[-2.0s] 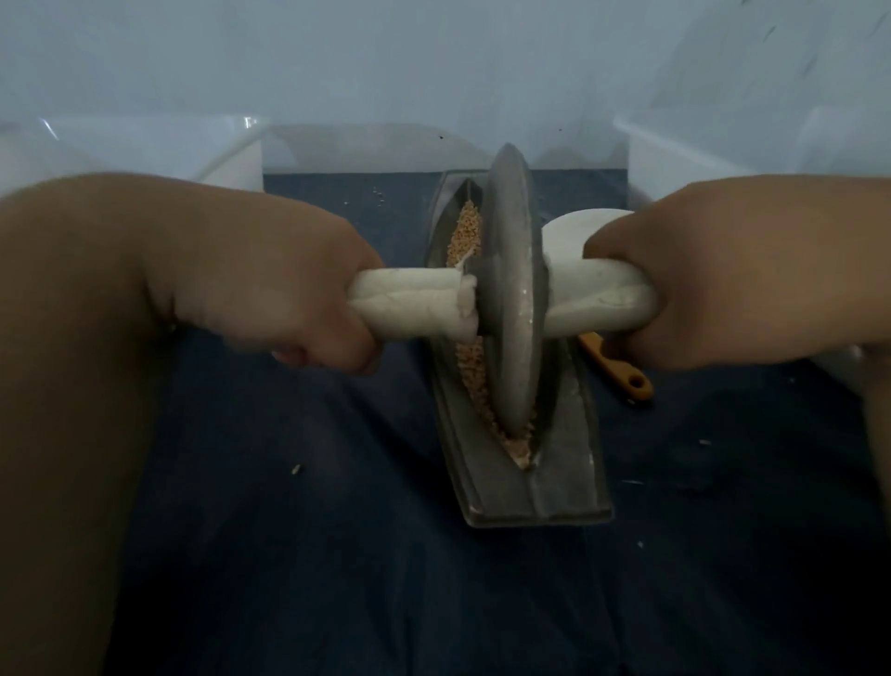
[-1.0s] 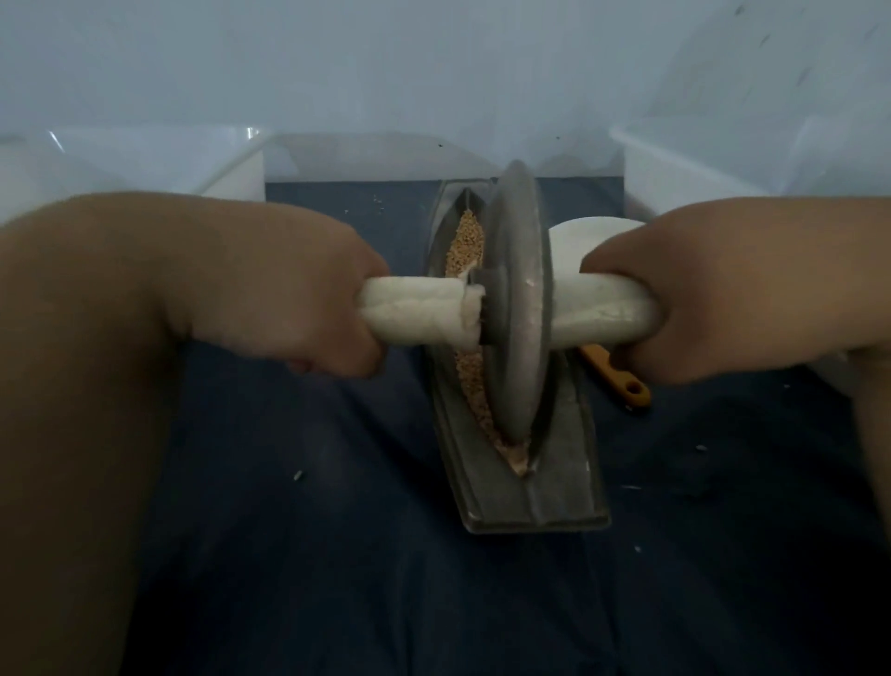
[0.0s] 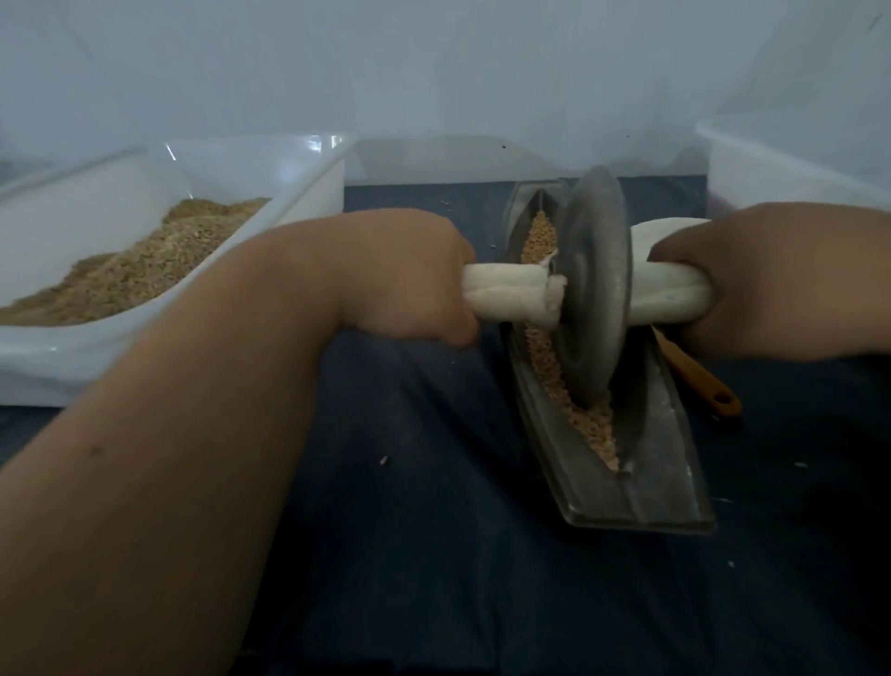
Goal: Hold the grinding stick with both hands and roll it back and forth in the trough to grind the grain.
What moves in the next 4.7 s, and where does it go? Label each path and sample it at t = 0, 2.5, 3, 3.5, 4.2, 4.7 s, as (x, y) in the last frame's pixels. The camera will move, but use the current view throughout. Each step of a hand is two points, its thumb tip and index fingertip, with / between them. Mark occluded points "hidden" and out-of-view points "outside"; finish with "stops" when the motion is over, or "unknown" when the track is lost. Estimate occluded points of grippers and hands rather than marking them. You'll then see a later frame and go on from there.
metal grinding wheel with white handles: (592, 290) (593, 295) (565, 229) (598, 301) (572, 259) (563, 232)
left hand: (470, 331)/(443, 309) (473, 343)/(442, 309) (464, 232)/(463, 211) (518, 347)/(464, 320) (514, 257)/(459, 273) (497, 203)/(461, 233)

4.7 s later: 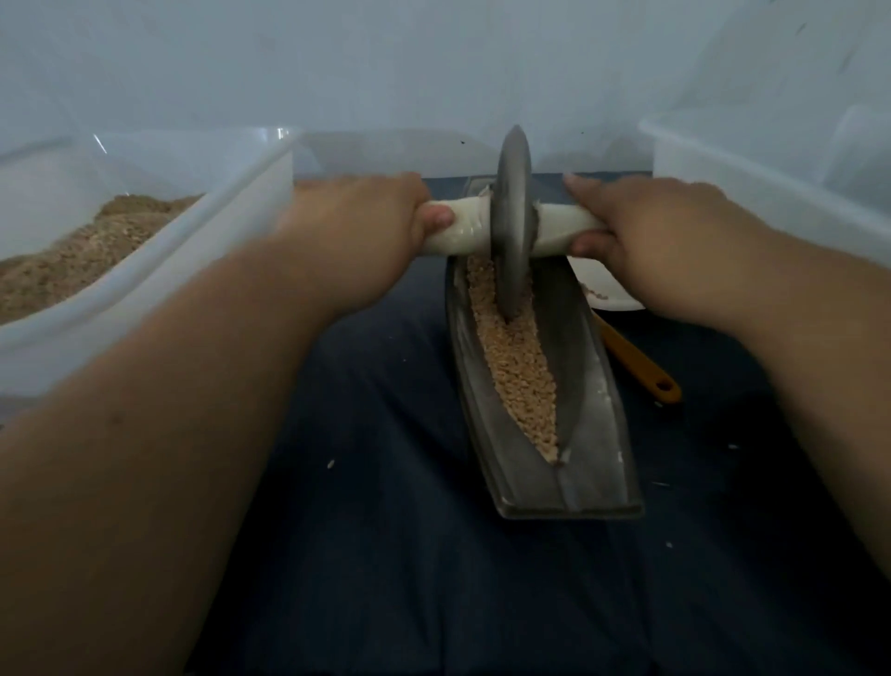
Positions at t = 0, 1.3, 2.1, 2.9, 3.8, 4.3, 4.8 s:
metal grinding wheel with white handles: (512, 226) (517, 257) (512, 240) (511, 224) (517, 216) (525, 273) (514, 225)
left hand: (443, 197)/(410, 228) (414, 287)/(405, 255) (425, 271)/(414, 229) (429, 252)/(414, 204) (434, 235)/(422, 186) (433, 290)/(428, 288) (439, 247)/(423, 202)
right hand: (571, 235)/(567, 175) (588, 275)/(551, 208) (574, 256)/(550, 191) (562, 245)/(553, 173) (565, 237)/(561, 167) (619, 291)/(535, 238) (573, 226)/(547, 197)

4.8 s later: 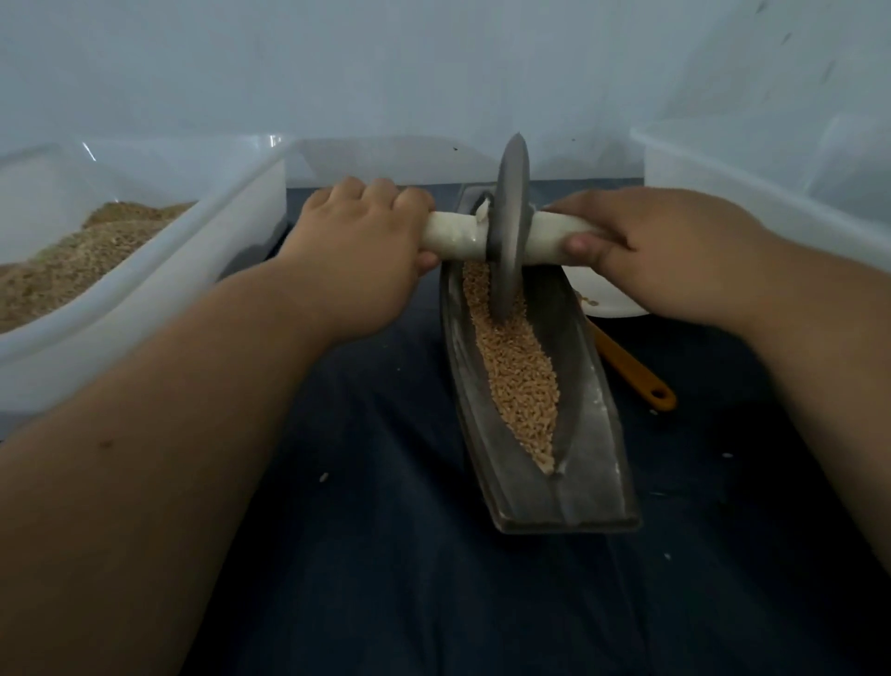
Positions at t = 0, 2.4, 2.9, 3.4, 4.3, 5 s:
metal grinding wheel with white handles: (508, 233) (517, 280) (503, 248) (525, 289) (523, 295) (505, 260)
left hand: (433, 255)/(417, 210) (414, 327)/(400, 301) (418, 279)/(399, 261) (413, 345)/(398, 314) (460, 311)/(412, 332) (429, 302)/(402, 273)
right hand: (567, 234)/(540, 205) (606, 315)/(605, 293) (608, 278)/(615, 263) (601, 325)/(602, 294) (616, 296)/(580, 290) (572, 244)/(561, 248)

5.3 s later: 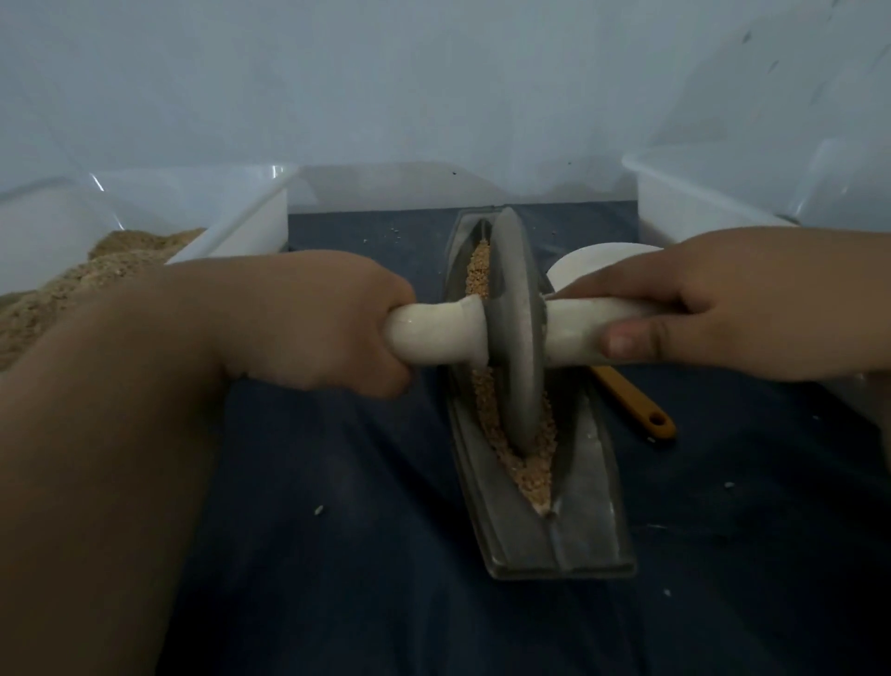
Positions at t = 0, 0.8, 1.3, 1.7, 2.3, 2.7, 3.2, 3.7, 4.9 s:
metal grinding wheel with white handles: (515, 330) (510, 325) (493, 257) (515, 321) (484, 256) (514, 331) (492, 256) (505, 319) (490, 261)
left hand: (411, 386)/(400, 356) (409, 382)/(390, 359) (417, 289)/(397, 235) (451, 348)/(407, 326) (424, 281)/(414, 239) (447, 309)/(404, 352) (425, 245)/(406, 248) (397, 362)/(396, 333) (408, 278)/(401, 251)
right hand: (607, 334)/(535, 303) (608, 304)/(537, 298) (550, 273)/(538, 208) (604, 306)/(562, 311) (541, 276)/(535, 206) (636, 343)/(534, 277) (547, 275)/(539, 205) (598, 327)/(517, 270) (534, 278)/(531, 211)

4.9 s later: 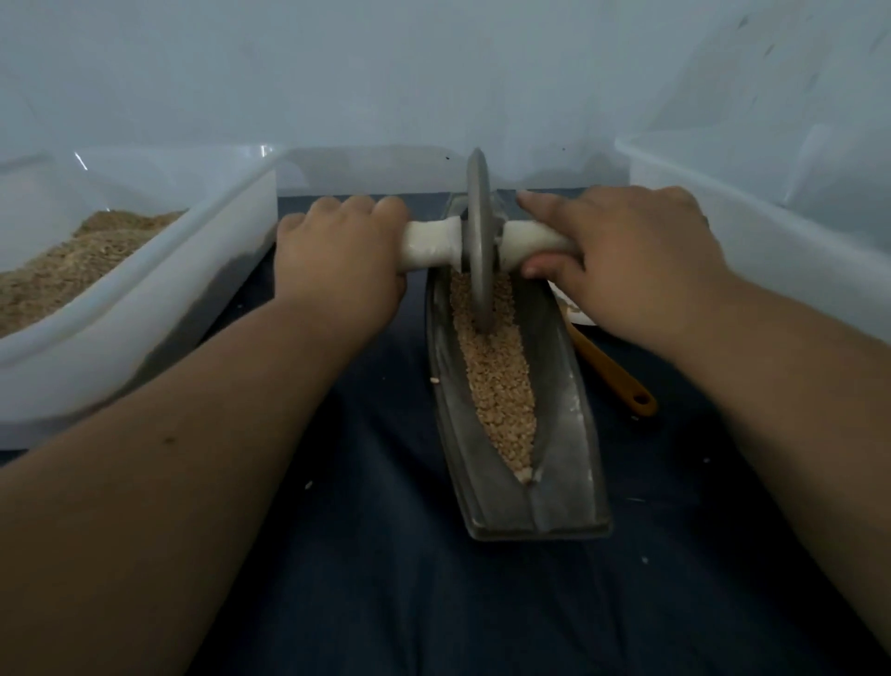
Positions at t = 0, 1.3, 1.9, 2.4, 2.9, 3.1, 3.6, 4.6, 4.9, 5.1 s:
metal grinding wheel with white handles: (480, 243) (495, 290) (485, 248) (497, 304) (490, 255) (501, 298) (491, 254) (495, 246) (490, 263) (504, 306)
left hand: (398, 260)/(391, 232) (409, 331)/(387, 301) (401, 257)/(393, 238) (407, 357)/(399, 323) (405, 266)/(393, 249) (405, 349)/(382, 313) (403, 265)/(396, 248) (408, 250)/(400, 231) (413, 292)/(389, 271) (405, 368)/(377, 336)
right hand: (522, 258)/(521, 193) (559, 293)/(531, 278) (532, 264)/(518, 195) (584, 308)/(509, 248) (537, 280)/(517, 207) (554, 300)/(515, 263) (536, 278)/(514, 198) (544, 262)/(522, 197) (541, 265)/(516, 223) (566, 278)/(533, 286)

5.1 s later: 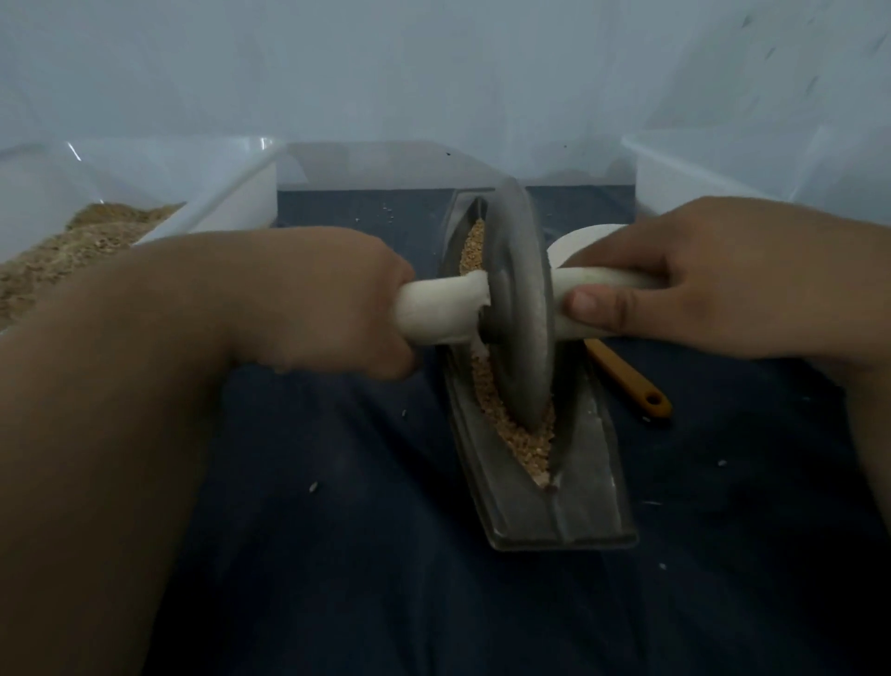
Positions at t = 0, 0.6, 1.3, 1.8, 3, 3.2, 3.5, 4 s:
metal grinding wheel with white handles: (517, 304) (502, 246) (507, 267) (517, 290) (512, 295) (503, 251) (503, 259) (503, 280)
left hand: (414, 367)/(383, 333) (414, 254)/(403, 240) (419, 296)/(403, 273) (420, 339)/(400, 312) (411, 342)/(400, 315) (417, 265)/(409, 248) (415, 283)/(394, 266) (416, 313)/(397, 293)
right hand: (587, 275)/(545, 284) (544, 230)/(544, 232) (569, 288)/(529, 229) (594, 295)/(539, 269) (585, 293)/(525, 242) (559, 260)/(540, 195) (559, 273)/(530, 225) (574, 287)/(526, 223)

